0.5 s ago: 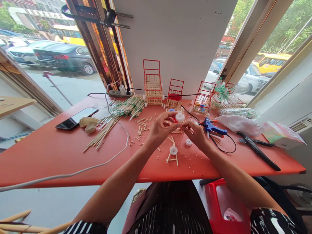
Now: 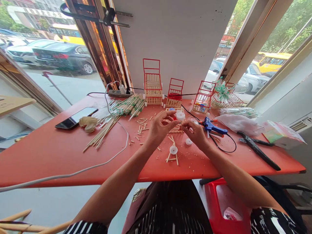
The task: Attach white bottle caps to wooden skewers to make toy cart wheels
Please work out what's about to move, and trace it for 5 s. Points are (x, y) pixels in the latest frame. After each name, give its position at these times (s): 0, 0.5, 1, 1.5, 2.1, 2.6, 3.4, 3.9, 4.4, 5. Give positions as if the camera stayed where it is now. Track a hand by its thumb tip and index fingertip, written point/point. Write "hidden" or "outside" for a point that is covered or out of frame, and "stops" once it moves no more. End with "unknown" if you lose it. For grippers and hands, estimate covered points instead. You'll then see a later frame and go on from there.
wooden skewer with white bottle cap wheel: (180, 116) (179, 117) (179, 118) (180, 118) (178, 125) (173, 135) (181, 122) (180, 120) (180, 120) (182, 117)
left hand: (179, 120)/(178, 112) (180, 120)/(180, 112) (180, 121)/(180, 115) (182, 119)/(180, 114) (185, 127)/(187, 130) (187, 127)/(185, 133) (173, 116)/(180, 115) (184, 123)/(183, 116) (184, 123)/(181, 118) (175, 114)/(179, 118)
right hand: (181, 127)/(181, 129) (181, 127)/(181, 129) (181, 128)/(181, 130) (181, 128)/(181, 130) (177, 135)/(177, 138) (174, 142)/(175, 145) (180, 132)/(180, 135) (179, 132)/(180, 134) (179, 132)/(180, 134) (181, 128)/(181, 131)

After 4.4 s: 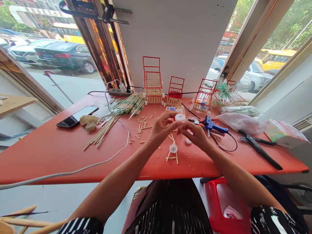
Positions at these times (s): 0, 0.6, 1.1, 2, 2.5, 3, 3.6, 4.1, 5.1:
wooden skewer with white bottle cap wheel: (180, 118) (182, 115) (181, 115) (178, 114) (180, 114) (188, 108) (191, 105) (193, 104) (198, 106)
white bottle cap: (174, 149) (174, 149) (174, 149) (174, 149) (174, 149) (174, 149) (174, 149) (174, 141) (177, 136)
left hand: (184, 121)/(181, 116) (175, 113)/(179, 117) (183, 123)/(180, 122) (181, 123)/(180, 125) (180, 123)/(181, 126) (180, 127)/(180, 128) (173, 157)/(174, 147) (176, 144)/(174, 142) (179, 140)/(179, 135)
right hand: (179, 130)/(180, 132) (181, 127)/(181, 129) (180, 127)/(180, 128) (179, 129)/(178, 131) (178, 130)/(179, 132) (183, 124)/(185, 127) (186, 121)/(187, 125) (187, 121)/(188, 124) (185, 124)/(187, 127)

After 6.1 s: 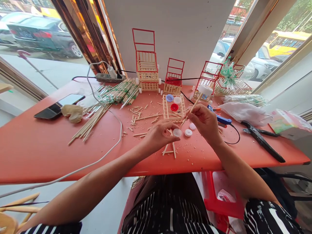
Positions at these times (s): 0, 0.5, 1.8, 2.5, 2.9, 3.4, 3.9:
wooden skewer with white bottle cap wheel: (204, 92) (200, 93) (175, 105) (168, 109) stops
white bottle cap: (177, 133) (171, 139) stops
left hand: (179, 137)/(179, 131) (173, 144)/(173, 139) (169, 116)/(166, 100) (168, 114)/(165, 100) (167, 115)/(165, 101) (166, 116)/(166, 103) (167, 117)/(168, 107)
right hand: (187, 113)/(189, 116) (185, 115)/(188, 118) (180, 120)/(182, 123) stops

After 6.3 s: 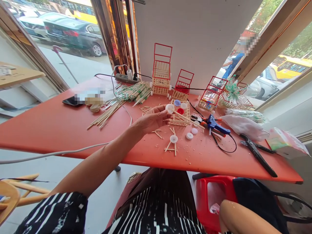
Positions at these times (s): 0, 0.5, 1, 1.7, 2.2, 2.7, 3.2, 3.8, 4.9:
wooden skewer with white bottle cap wheel: (170, 109) (171, 110) (172, 113) (174, 117) (176, 117) (178, 120) (178, 122) (178, 124) (177, 125)
left hand: (169, 112)/(172, 109) (169, 114)/(172, 110) (171, 115)/(175, 113) (174, 119)/(177, 118) (174, 117)/(180, 114) (181, 129)/(180, 115) (181, 127)/(180, 120) (181, 130)/(181, 121) (179, 131)/(180, 124)

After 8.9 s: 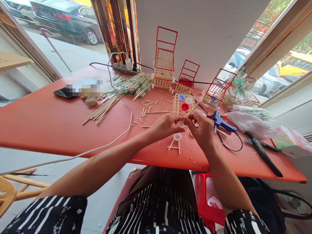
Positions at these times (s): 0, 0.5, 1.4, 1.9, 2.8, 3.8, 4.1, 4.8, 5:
left hand: (183, 130)/(185, 125) (183, 130)/(185, 125) (182, 130)/(186, 124) (177, 126)/(182, 122) (170, 110)/(163, 112) (164, 104)/(154, 108) (166, 108)/(165, 109) (165, 109)/(156, 111) (170, 109)/(160, 112)

